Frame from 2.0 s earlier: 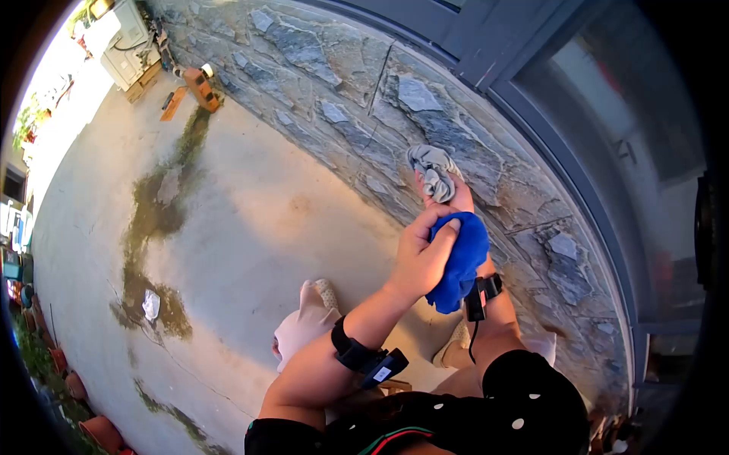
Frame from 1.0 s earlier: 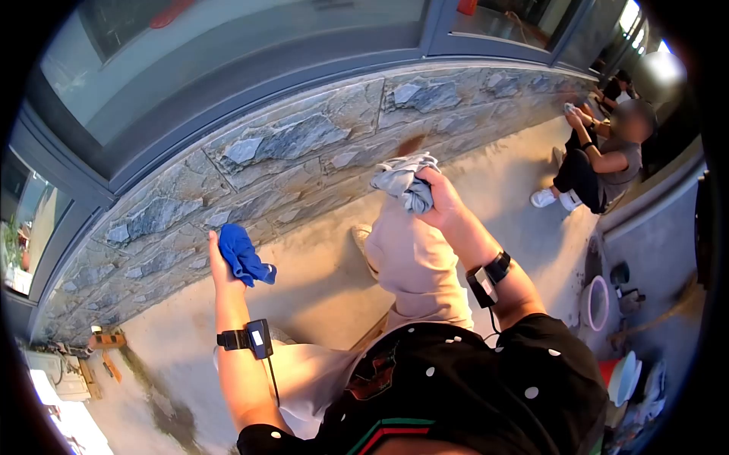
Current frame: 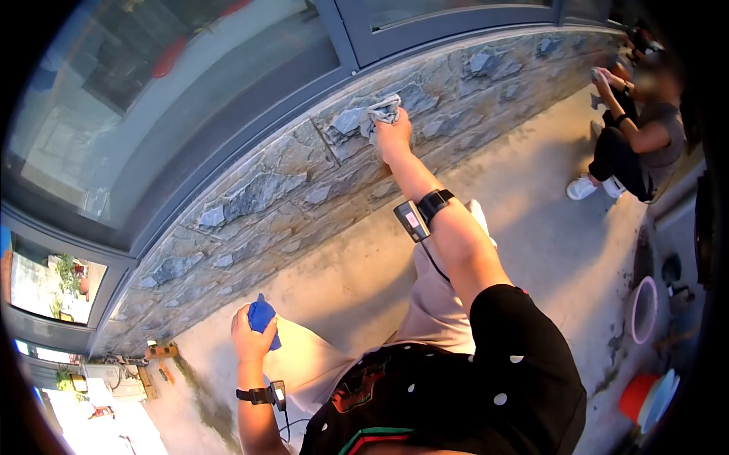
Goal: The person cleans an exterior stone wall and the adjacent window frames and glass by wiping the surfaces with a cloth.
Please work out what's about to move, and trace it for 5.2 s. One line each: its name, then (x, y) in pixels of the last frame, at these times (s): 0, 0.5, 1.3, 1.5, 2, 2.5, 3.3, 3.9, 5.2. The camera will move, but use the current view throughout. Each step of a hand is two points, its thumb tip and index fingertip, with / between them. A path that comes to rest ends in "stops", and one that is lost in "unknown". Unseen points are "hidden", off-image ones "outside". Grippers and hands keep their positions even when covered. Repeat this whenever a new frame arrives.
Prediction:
gray cloth: (382, 114) (348, 117) (289, 115) (353, 70) (313, 83) (349, 72) (324, 81) (275, 108) (417, 54)
blue cloth: (263, 318) (268, 303) (264, 309) (263, 311) (271, 304) (263, 311) (258, 316) (259, 311) (267, 303)
left hand: (273, 321)/(252, 307) (277, 303)/(257, 287) (273, 311)/(253, 297) (272, 311)/(251, 297) (282, 305)/(262, 290) (273, 312)/(252, 300) (267, 317)/(246, 304) (269, 311)/(248, 299) (277, 304)/(256, 291)
right hand: (372, 118)/(392, 107) (347, 127)/(355, 105) (296, 126)/(297, 103) (347, 77)/(364, 61) (309, 92)/(328, 72) (344, 78)/(359, 63) (335, 88)/(336, 66) (287, 117)/(283, 94) (410, 61)/(423, 45)

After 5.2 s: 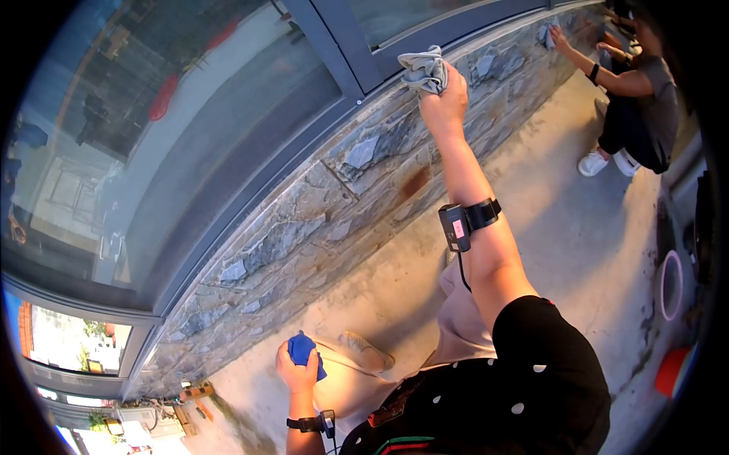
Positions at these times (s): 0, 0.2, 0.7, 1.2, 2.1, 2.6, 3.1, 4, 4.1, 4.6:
gray cloth: (425, 72) (394, 61) (361, 97) (417, 90) (418, 120) (375, 146) (368, 150) (368, 148) (384, 134) (398, 129)
right hand: (419, 80)/(430, 60) (395, 69)/(412, 38) (380, 109)/(364, 83) (409, 103)/(428, 88) (409, 134)/(429, 126) (379, 152)/(388, 135) (369, 160)/(383, 141) (368, 158)/(379, 146) (383, 141)/(395, 131) (392, 136)/(405, 130)

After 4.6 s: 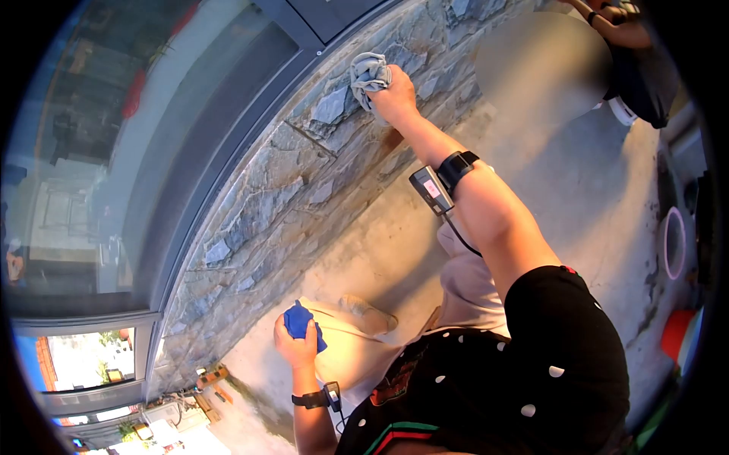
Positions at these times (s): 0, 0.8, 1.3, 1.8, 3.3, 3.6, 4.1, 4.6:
gray cloth: (369, 77) (415, 65) (343, 141) (444, 67) (387, 26) (439, 48) (410, 32) (385, 59)
right hand: (363, 85)/(377, 77) (408, 67)/(419, 69) (338, 144)/(347, 142) (436, 69)/(441, 66) (389, 38)/(407, 9) (436, 49)/(442, 46) (406, 40)/(422, 23) (386, 65)/(398, 55)

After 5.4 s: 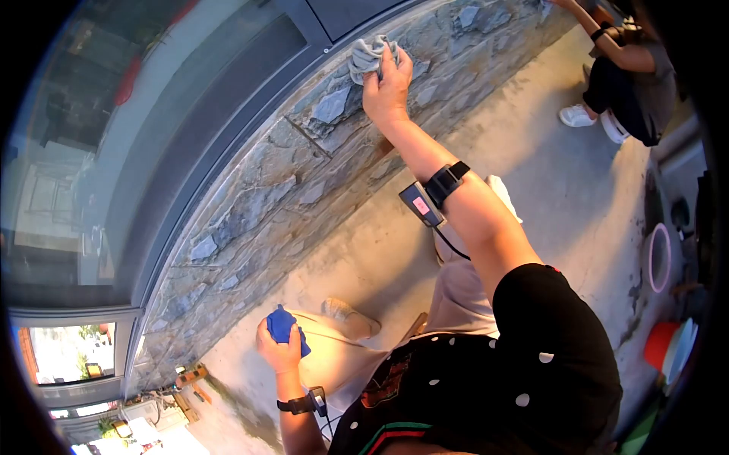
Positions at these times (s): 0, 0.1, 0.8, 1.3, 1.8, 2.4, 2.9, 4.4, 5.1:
gray cloth: (371, 58) (394, 54) (375, 91) (337, 88) (318, 103) (326, 107) (280, 144) (327, 86) (320, 150)
blue cloth: (282, 328) (282, 328) (277, 335) (283, 335) (279, 337) (278, 337) (280, 332) (274, 341) (284, 329)
left hand: (292, 327)/(268, 317) (291, 327)/(267, 318) (287, 333)/(262, 327) (293, 333)/(268, 326) (289, 335)/(264, 328) (290, 335)/(263, 328) (291, 331)/(265, 323) (282, 339)/(258, 333) (295, 328)/(269, 320)
right hand: (360, 73)/(375, 45) (382, 65)/(399, 46) (375, 94)/(391, 74) (335, 98)/(351, 63) (300, 118)/(321, 82) (327, 121)/(316, 94) (272, 161)/(264, 134) (339, 87)/(321, 64) (332, 125)/(328, 122)

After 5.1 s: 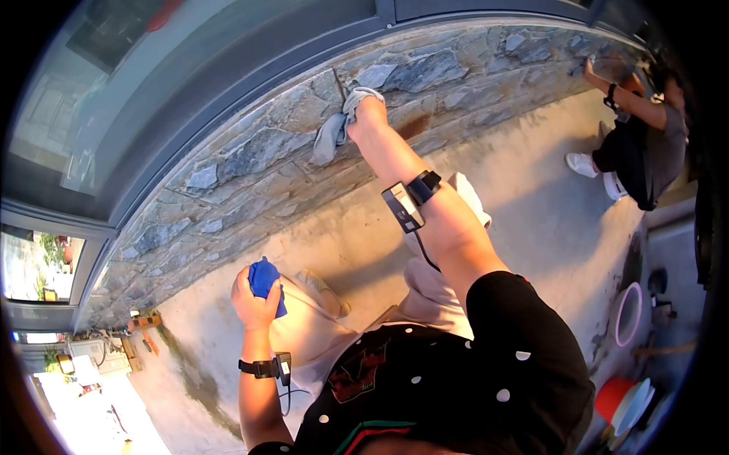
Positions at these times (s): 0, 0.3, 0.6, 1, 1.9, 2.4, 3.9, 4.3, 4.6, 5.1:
gray cloth: (345, 117) (417, 92) (377, 117) (410, 96) (389, 116) (332, 160) (278, 247) (311, 106) (328, 92) (258, 129)
blue cloth: (264, 281) (263, 282) (255, 284) (253, 288) (255, 287) (249, 286) (284, 281) (270, 281) (263, 284) (257, 285)
left hand: (276, 282)/(251, 268) (273, 285)/(248, 271) (267, 286)/(242, 272) (263, 289)/(240, 276) (264, 286)/(241, 273) (258, 285)/(237, 273) (289, 277)/(253, 248) (278, 282)/(255, 258) (273, 283)/(252, 266) (267, 284)/(246, 269)
right hand: (365, 97)/(361, 94) (430, 84)/(433, 81) (380, 115)/(380, 121) (425, 84)/(414, 75) (401, 109)/(394, 111) (337, 150)/(326, 152) (266, 231)/(259, 228) (308, 121)/(323, 76) (324, 104)/(341, 72) (268, 138)/(251, 122)

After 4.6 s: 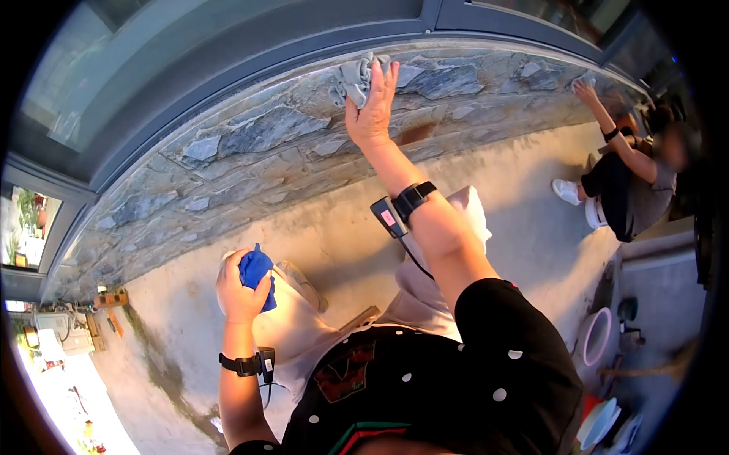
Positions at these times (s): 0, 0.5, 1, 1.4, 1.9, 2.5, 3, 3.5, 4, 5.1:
gray cloth: (359, 81) (278, 104) (284, 95) (181, 153) (311, 93) (232, 146) (324, 111) (298, 133) (278, 139) (410, 138)
blue cloth: (256, 272) (249, 272) (238, 280) (243, 272) (238, 280) (248, 263) (243, 280) (242, 267) (246, 264) (239, 279)
left hand: (266, 272)/(247, 251) (259, 273)/(239, 254) (249, 280)/(228, 263) (252, 273)/(231, 255) (248, 280)/(227, 265) (258, 264)/(234, 247) (253, 280)/(230, 263) (253, 270)/(231, 253) (255, 265)/(231, 248) (247, 276)/(224, 261)
right hand: (350, 92)/(379, 64) (286, 116)/(273, 95) (298, 105)/(273, 82) (173, 162)/(163, 152) (330, 97)/(304, 79) (229, 158)/(218, 151) (332, 110)/(314, 102) (291, 149)/(281, 143) (277, 154)/(269, 150) (419, 121)/(417, 117)

